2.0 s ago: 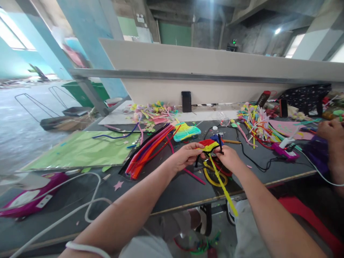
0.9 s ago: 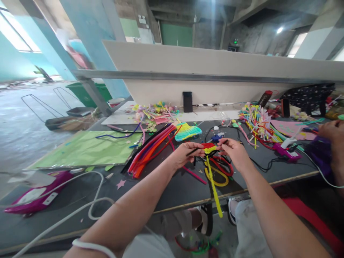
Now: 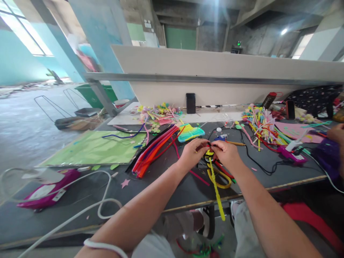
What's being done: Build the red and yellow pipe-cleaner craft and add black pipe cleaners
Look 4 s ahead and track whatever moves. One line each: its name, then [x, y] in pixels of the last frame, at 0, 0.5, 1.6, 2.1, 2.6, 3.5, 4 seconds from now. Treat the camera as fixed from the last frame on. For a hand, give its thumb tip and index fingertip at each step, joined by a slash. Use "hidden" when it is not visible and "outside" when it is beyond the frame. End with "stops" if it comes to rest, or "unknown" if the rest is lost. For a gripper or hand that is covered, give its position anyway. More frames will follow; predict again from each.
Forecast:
red and yellow pipe-cleaner craft with black strands: [210, 151] [209, 149] [205, 138] [199, 151] [213, 133] [219, 146] [210, 143]
left hand: [209, 148]/[211, 143] [209, 141]/[211, 140] [214, 158]/[209, 163] [209, 161]/[210, 159] unknown
right hand: [212, 147]/[209, 147] [211, 141]/[212, 148] [223, 135]/[217, 137] [250, 139]/[243, 137] [247, 138]/[240, 136] [242, 130]/[238, 133] [224, 141]/[224, 133]

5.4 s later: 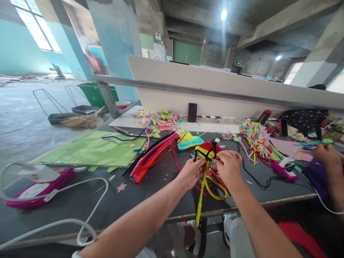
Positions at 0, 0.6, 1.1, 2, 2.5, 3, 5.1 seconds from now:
left hand: [208, 159]/[207, 161] [209, 160]/[206, 163] [208, 159]/[204, 164] [206, 160]/[202, 148] [205, 160]/[205, 162] [207, 160]/[208, 161] unknown
right hand: [214, 158]/[215, 159] [214, 158]/[215, 159] [210, 160]/[209, 161] [212, 159]/[212, 160] [210, 160]/[209, 164] [210, 161]/[212, 163] [215, 159]/[217, 162]

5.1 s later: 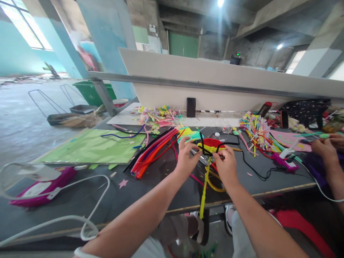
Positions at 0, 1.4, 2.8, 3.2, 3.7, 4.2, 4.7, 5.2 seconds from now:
right hand: [214, 153]/[216, 156] [211, 156]/[210, 156] [213, 155]/[214, 156] [215, 154]/[216, 155] [210, 156]/[212, 157] [223, 151]/[218, 153] [212, 161]/[212, 159] [231, 144]/[226, 146]

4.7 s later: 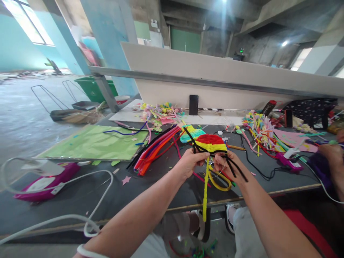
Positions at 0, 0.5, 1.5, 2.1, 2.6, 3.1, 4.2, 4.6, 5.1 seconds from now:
right hand: [217, 160]/[217, 157] [236, 142]/[231, 145] [229, 162]/[228, 160] [227, 161]/[229, 159] [226, 160]/[228, 161] [229, 155]/[229, 158] [226, 153]/[224, 145] [227, 149]/[225, 149] [225, 150]/[225, 149]

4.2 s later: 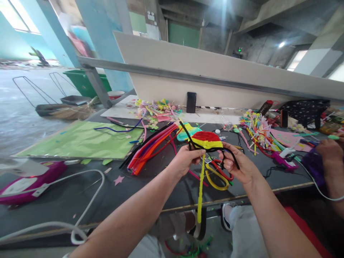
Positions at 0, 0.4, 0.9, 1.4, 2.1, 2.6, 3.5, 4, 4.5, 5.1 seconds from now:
red and yellow pipe-cleaner craft with black strands: [207, 141] [207, 141] [206, 141] [206, 141] [205, 140] [208, 143] [206, 144] [211, 148] [215, 156] [216, 155]
left hand: [207, 151]/[202, 152] [206, 151]/[202, 153] [206, 151]/[202, 153] [206, 150]/[203, 154] [205, 149]/[202, 152] [207, 153]/[203, 155] [207, 153]/[203, 155] [210, 158]/[208, 158] [212, 165]/[209, 167] [214, 167]/[213, 167]
right hand: [225, 152]/[222, 145] [226, 148]/[223, 148] [224, 149]/[223, 148] [221, 146]/[222, 149] [222, 145]/[219, 148] [218, 158]/[219, 155] [222, 152]/[226, 155] [224, 157]/[218, 154] [239, 161]/[227, 169] [220, 162]/[217, 166]

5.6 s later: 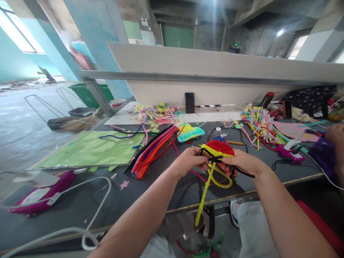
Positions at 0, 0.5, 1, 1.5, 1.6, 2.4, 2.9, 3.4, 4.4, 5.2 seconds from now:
red and yellow pipe-cleaner craft with black strands: [217, 151] [220, 155] [224, 161] [228, 162] [228, 163] [223, 163] [227, 162] [231, 160] [226, 161] [227, 161]
left hand: [211, 160]/[210, 160] [212, 160]/[212, 162] [213, 158]/[212, 158] [217, 169]/[218, 162] [217, 169]/[217, 165] [216, 167]/[217, 165] [208, 153]/[204, 151] [205, 158]/[206, 150] [211, 157]/[211, 156] [212, 166]/[217, 155]
right hand: [222, 159]/[219, 161] [226, 155]/[217, 153] [220, 159]/[213, 156] [220, 156]/[217, 156] [220, 157]/[216, 157] [220, 171]/[218, 161] [223, 171]/[216, 157] [227, 168]/[220, 155] [223, 169]/[216, 155] [224, 169]/[217, 156]

